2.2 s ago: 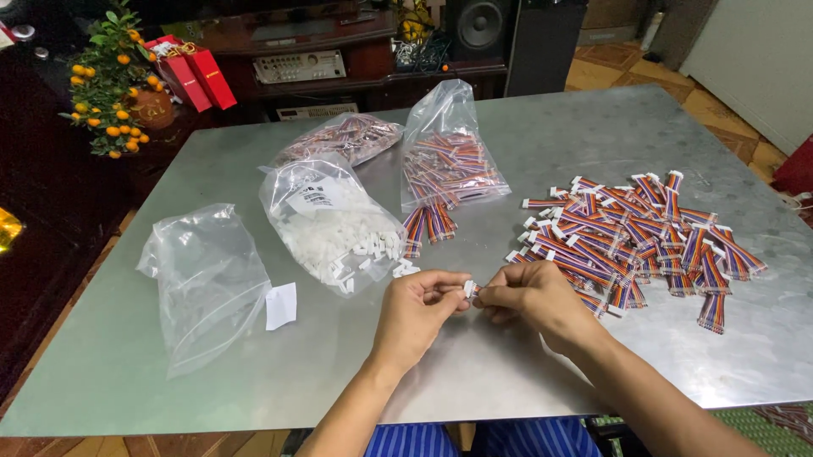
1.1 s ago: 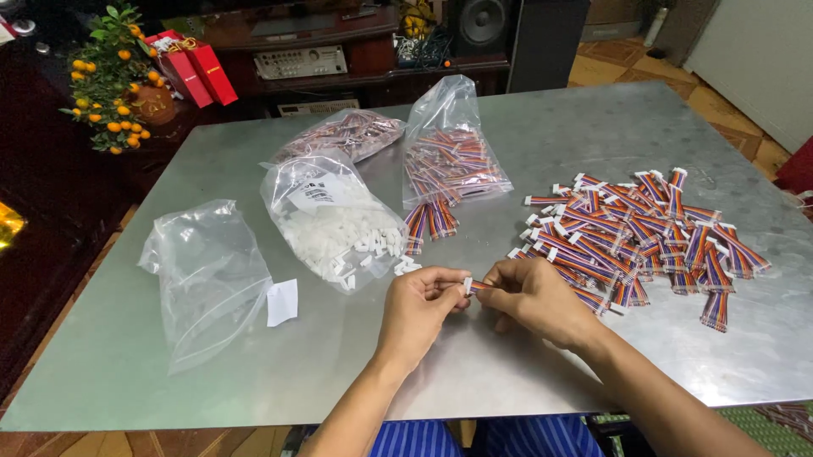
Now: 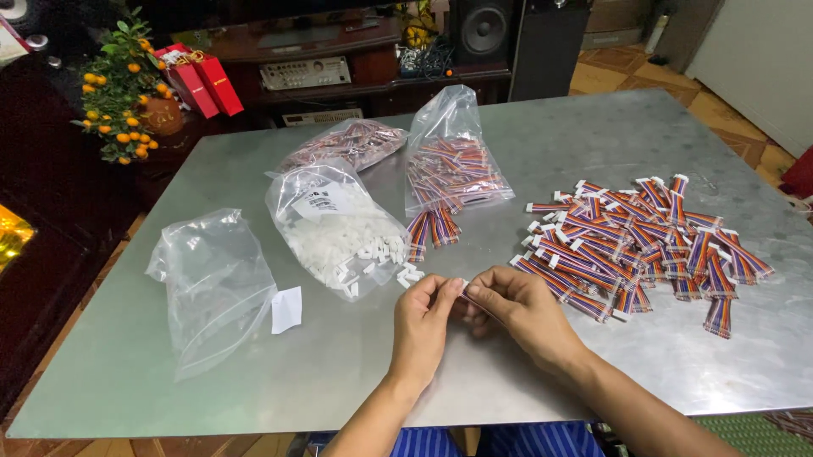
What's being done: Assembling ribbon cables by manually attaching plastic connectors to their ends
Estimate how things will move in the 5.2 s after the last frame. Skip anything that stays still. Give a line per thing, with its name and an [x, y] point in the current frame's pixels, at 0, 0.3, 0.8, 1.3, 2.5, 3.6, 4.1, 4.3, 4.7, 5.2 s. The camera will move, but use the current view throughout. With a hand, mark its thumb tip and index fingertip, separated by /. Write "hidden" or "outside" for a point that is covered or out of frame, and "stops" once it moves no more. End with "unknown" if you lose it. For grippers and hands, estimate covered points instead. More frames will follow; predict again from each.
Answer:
striped ribbon cable: hidden hidden hidden hidden [458, 277] [491, 288] [481, 275] [480, 276] [491, 290] [493, 292]
left hand: [460, 279]/[463, 304] [456, 278]/[455, 303] [450, 277]/[454, 300] [404, 264]/[419, 264] [457, 300]/[450, 282] [483, 305]/[486, 295] [473, 301]/[481, 307] [474, 304]/[479, 315] [487, 311]/[492, 319] [489, 311]/[492, 323]
right hand: [470, 288]/[471, 304] [466, 294]/[469, 305] [461, 293]/[462, 308] [479, 243]/[481, 242] [463, 266]/[469, 290] [482, 277]/[491, 289] [472, 291]/[476, 299] [471, 290]/[477, 301] [490, 267]/[493, 274] [494, 267]/[496, 273]

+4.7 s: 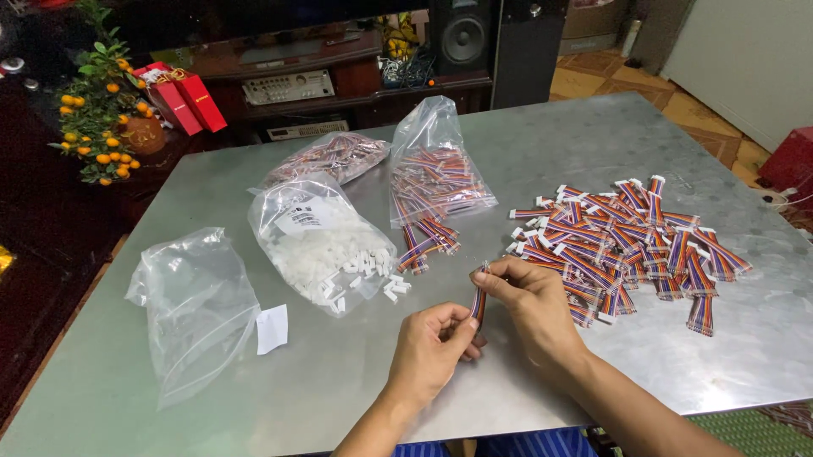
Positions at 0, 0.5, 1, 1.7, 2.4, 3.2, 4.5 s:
striped ribbon cable: [479, 300] [480, 302] [480, 300] [467, 286] [468, 323] [470, 331] [466, 335]
left hand: [475, 321]/[481, 329] [477, 321]/[481, 333] [475, 316]/[481, 327] [466, 312]/[474, 320] [460, 300]/[461, 293] [457, 299]/[457, 298] [460, 300]/[454, 304]
right hand: [476, 277]/[480, 284] [480, 277]/[482, 283] [481, 270]/[485, 279] [461, 304]/[468, 310] [455, 304]/[468, 324] [453, 314]/[468, 327] [450, 312]/[466, 331]

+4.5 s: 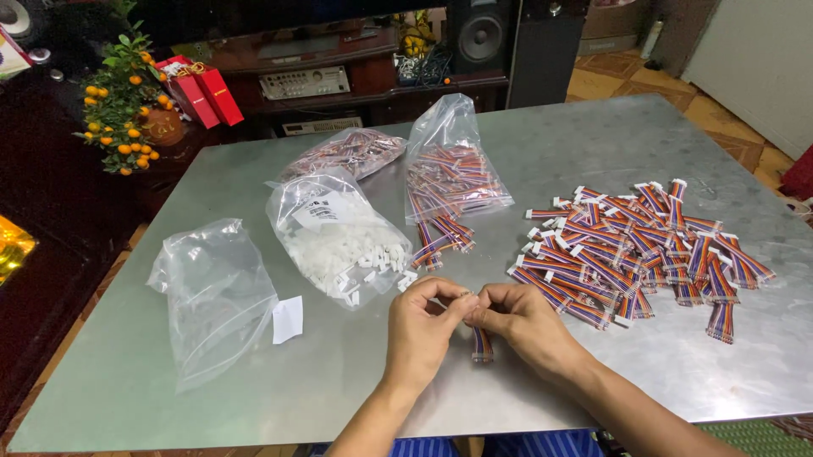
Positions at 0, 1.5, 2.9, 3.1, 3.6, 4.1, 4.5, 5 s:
striped ribbon cable: [480, 333] [469, 305] [485, 294] [483, 295] [481, 297] stops
small white plastic connector: hidden hidden [450, 284] [457, 284] [462, 290] [466, 295] stops
left hand: [474, 298]/[469, 301] [463, 294]/[464, 305] [453, 291]/[450, 284] [453, 285]/[458, 277] [456, 288]/[465, 279] [461, 292]/[467, 283] stops
right hand: [464, 309]/[480, 329] [467, 306]/[472, 319] [479, 293]/[481, 305] [478, 296]/[477, 304] [477, 299]/[472, 306] [478, 297]/[481, 312] [478, 299]/[481, 310] [478, 303]/[488, 320]

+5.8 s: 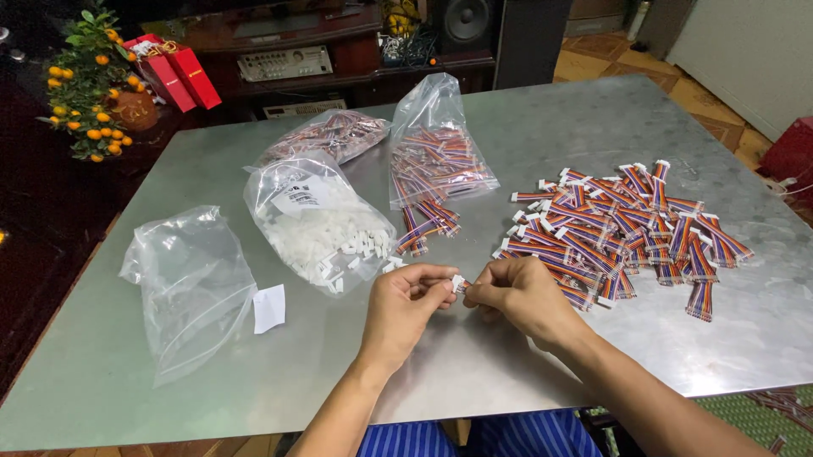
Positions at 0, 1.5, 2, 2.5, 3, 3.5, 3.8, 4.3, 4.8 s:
left hand: [452, 286]/[456, 272] [450, 278]/[454, 269] [452, 278]/[456, 272] [452, 281]/[455, 274] [448, 279]/[452, 273] [446, 279]/[454, 273] [446, 278]/[453, 272] [446, 274]/[451, 289] [445, 273]/[449, 295]
right hand: [467, 294]/[470, 302] [459, 280]/[467, 296] [459, 298]/[478, 306] [456, 292]/[473, 299] [460, 281]/[465, 292] [458, 283]/[463, 295] [457, 287]/[466, 299] [456, 282]/[458, 296] [456, 279]/[458, 295]

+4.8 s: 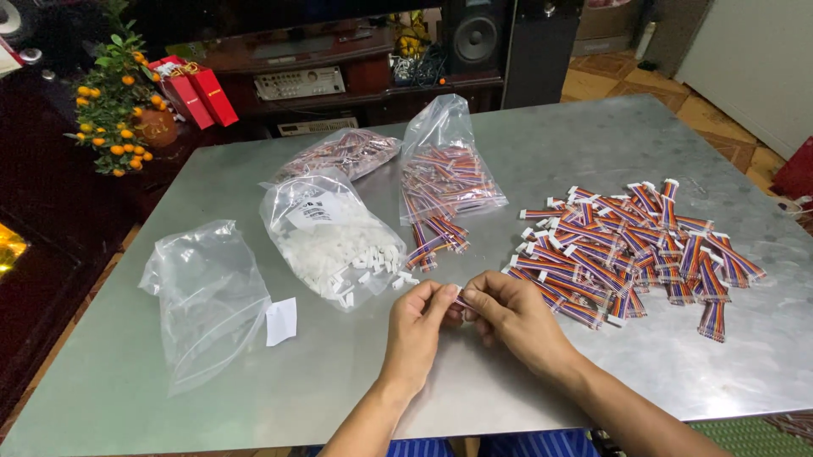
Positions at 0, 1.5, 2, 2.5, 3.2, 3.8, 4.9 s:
striped ribbon cable: [467, 305] [479, 295] [490, 300] [490, 302] [527, 262] stops
small white plastic connector: [457, 293] [464, 276] [469, 273] [469, 273] [499, 251] stops
striped ribbon cable: [420, 244] [420, 244] [425, 230] [443, 232] [457, 272] [473, 285] [483, 302]
left hand: [454, 286]/[458, 308] [431, 272]/[436, 249] [417, 250]/[422, 249] [428, 259]/[424, 249] [452, 305]/[437, 270] [471, 315]/[452, 269] [482, 325]/[467, 271]
right hand: [464, 292]/[467, 308] [467, 282]/[470, 298] [472, 282]/[467, 294] [474, 283]/[471, 291] [460, 300]/[450, 299] [468, 293]/[471, 318] [477, 290]/[485, 300]

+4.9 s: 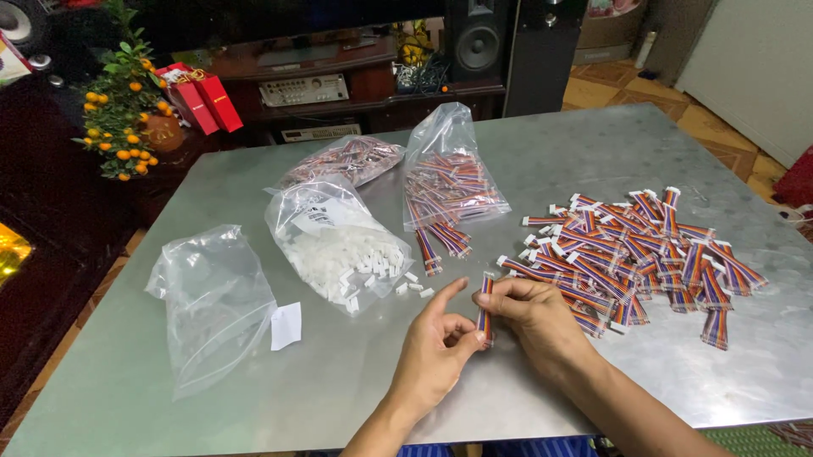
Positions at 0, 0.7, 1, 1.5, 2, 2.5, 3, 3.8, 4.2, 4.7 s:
striped ribbon cable: [485, 311] [475, 334] [479, 338] [476, 294] [476, 298] [482, 289] [473, 300] [475, 305] [480, 312] [471, 309]
small white plastic connector: hidden [400, 289] [400, 289] [400, 289] [401, 277] [443, 285] [452, 289] [462, 300] [465, 305] [458, 305]
left hand: [484, 334]/[469, 280] [467, 307]/[467, 307] [466, 309]/[462, 315] [412, 302]/[404, 284] [405, 282]/[406, 275] [449, 291]/[451, 288] [448, 289]/[456, 278] [456, 296]/[463, 286] [459, 312]/[467, 294] [455, 311]/[464, 295]
right hand: [479, 299]/[487, 308] [458, 314]/[476, 335] [456, 316]/[476, 337] [474, 295]/[476, 306] [471, 300]/[473, 310] [479, 289]/[480, 303] [471, 301]/[470, 309] [474, 303]/[476, 317] [476, 316]/[479, 324] [469, 309]/[470, 316]

